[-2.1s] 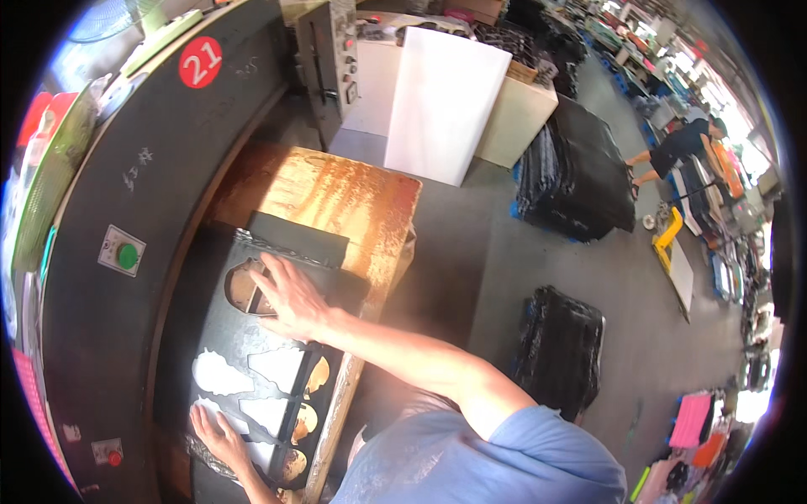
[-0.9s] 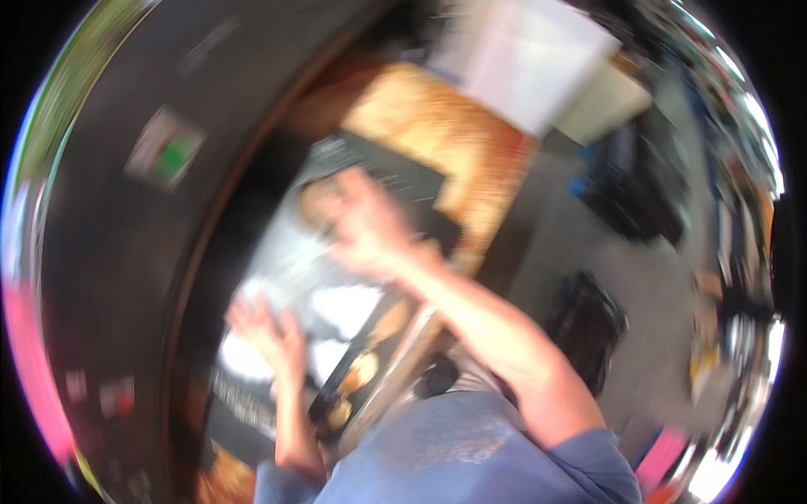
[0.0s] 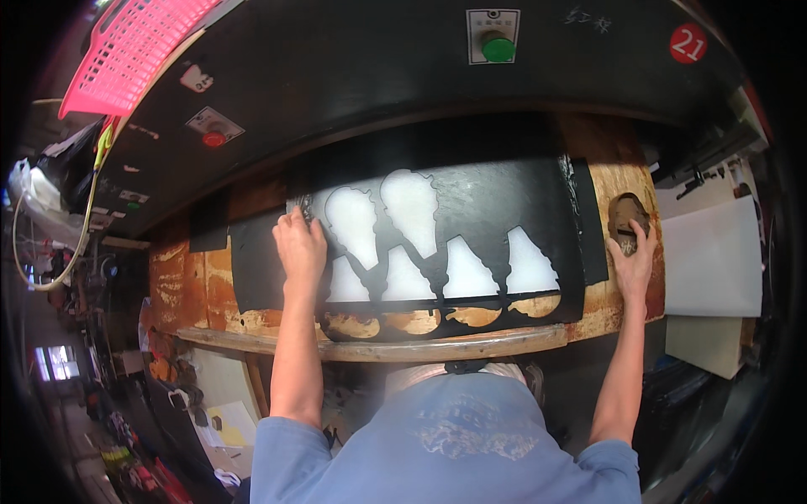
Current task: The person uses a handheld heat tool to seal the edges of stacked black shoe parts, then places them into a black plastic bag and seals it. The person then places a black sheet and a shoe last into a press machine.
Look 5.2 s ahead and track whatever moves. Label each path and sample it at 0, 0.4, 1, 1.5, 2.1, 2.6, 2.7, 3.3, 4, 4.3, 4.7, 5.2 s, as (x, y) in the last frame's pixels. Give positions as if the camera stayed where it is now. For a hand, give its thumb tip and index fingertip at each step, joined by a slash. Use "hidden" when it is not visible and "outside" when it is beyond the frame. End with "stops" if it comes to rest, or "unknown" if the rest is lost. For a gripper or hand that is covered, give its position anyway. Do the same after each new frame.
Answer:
black rubber sheet with cutouts: (435, 233) (439, 227) (431, 239) (425, 237) (502, 282) (477, 325) (478, 324) (443, 246) (429, 248) (435, 239) (441, 214) (430, 238)
left hand: (313, 221)/(296, 208) (315, 222)/(306, 224) (385, 336)/(370, 347) (406, 383)/(407, 382) (374, 299)/(395, 279) (358, 369)/(371, 356) (362, 381)/(373, 369) (320, 214)/(324, 224) (359, 207)/(340, 183) (350, 195)/(337, 174) (414, 220)/(399, 189) (387, 218)/(378, 193)
right hand: (612, 238)/(633, 217) (612, 234)/(634, 218) (389, 278)/(407, 227) (357, 309)/(342, 290) unknown

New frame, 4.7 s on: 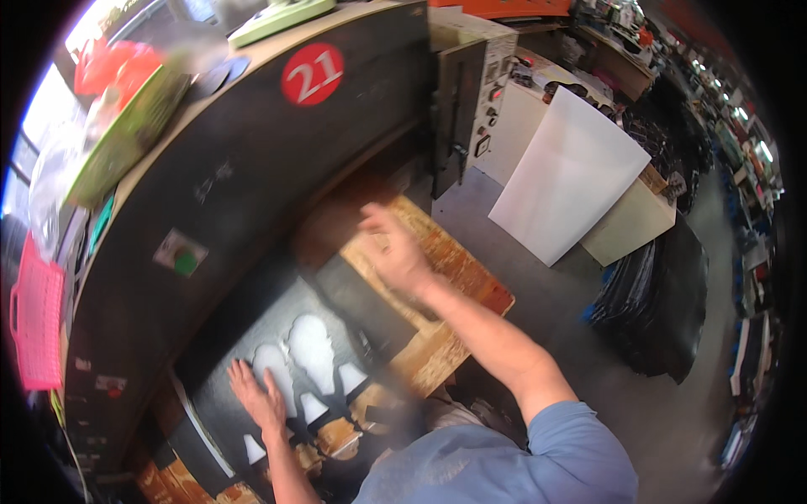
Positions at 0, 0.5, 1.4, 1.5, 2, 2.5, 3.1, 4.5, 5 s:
brown sole-shaped cutting die: (405, 275) (405, 275) (405, 275) (405, 275) (401, 269) (240, 393) (236, 400) hidden hidden
black rubber sheet with cutouts: (277, 359) (282, 380) (282, 380) (282, 380) (282, 380) (282, 380) (282, 380) (277, 396) (278, 403)
left hand: (263, 374)/(239, 361) (249, 383)/(231, 370) (255, 385)/(234, 370) (256, 382)/(237, 368) (231, 386)/(229, 368) (222, 405)/(212, 392) (231, 409)/(216, 389) (253, 434)/(255, 444) (257, 435)/(257, 445)
right hand: (365, 236)/(372, 207) (470, 118)/(492, 108) (430, 192)/(439, 162) (403, 279)/(403, 231) (408, 290)/(399, 252) (259, 409)/(242, 374) (282, 433)/(232, 379) (293, 386)/(299, 387) (299, 381)/(309, 381)

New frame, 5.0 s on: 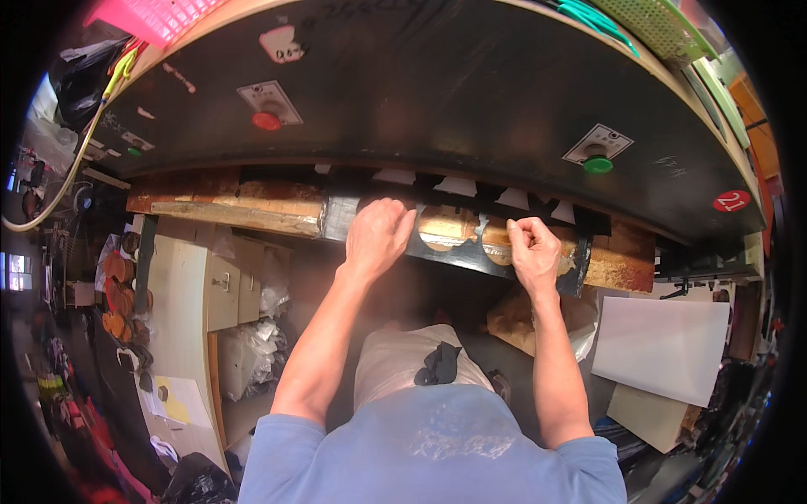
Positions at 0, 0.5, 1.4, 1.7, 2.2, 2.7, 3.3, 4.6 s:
brown sole-shaped cutting die: hidden (427, 203) (362, 231) (364, 235) (365, 234) (352, 235) hidden (344, 304)
black rubber sheet with cutouts: (454, 217) (424, 257) (424, 257) (424, 257) (424, 257) (424, 257) (412, 278) (383, 346)
left hand: (410, 215)/(398, 222) (377, 272)/(375, 272) (346, 285)/(330, 231) (349, 286)/(331, 231) (348, 283)/(335, 233) (311, 298)/(307, 287) (304, 263)/(300, 267) (302, 342)/(300, 321)
right hand: (512, 224)/(517, 233) (416, 223)/(446, 185) (366, 233)/(388, 202) (397, 232)/(395, 213) (404, 230)/(397, 209) (494, 250)/(484, 252) (457, 288)/(461, 295) (322, 324)/(331, 290)

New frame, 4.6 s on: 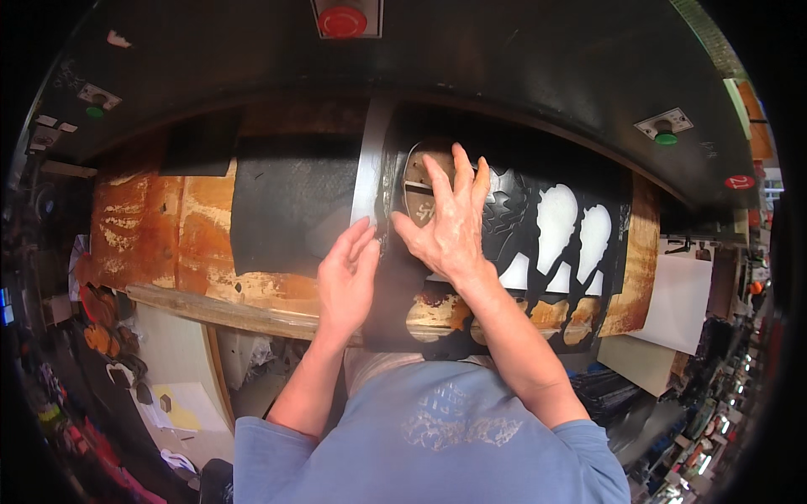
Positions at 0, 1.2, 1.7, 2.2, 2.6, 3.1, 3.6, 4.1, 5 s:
brown sole-shaped cutting die: (432, 186) (558, 229) stops
black cut sole piece: hidden (486, 200) (523, 195) (508, 218) (512, 210) (512, 207) (512, 204) (506, 206) (498, 223)
left hand: (372, 244)/(361, 219) (413, 232)/(418, 227) (441, 254)/(437, 223) (479, 231)/(470, 226) (492, 221)/(496, 224) (493, 230)/(491, 235) (490, 227)/(490, 239) (493, 242)/(480, 250) (487, 277)/(486, 259)
right hand: (404, 213)/(431, 158) (492, 187)/(493, 191) (540, 230)/(543, 213) (512, 271)/(512, 237) (506, 272)/(518, 232) (513, 254)/(516, 239) (514, 231)/(519, 226) (513, 247)/(517, 241) (520, 259)/(521, 246)

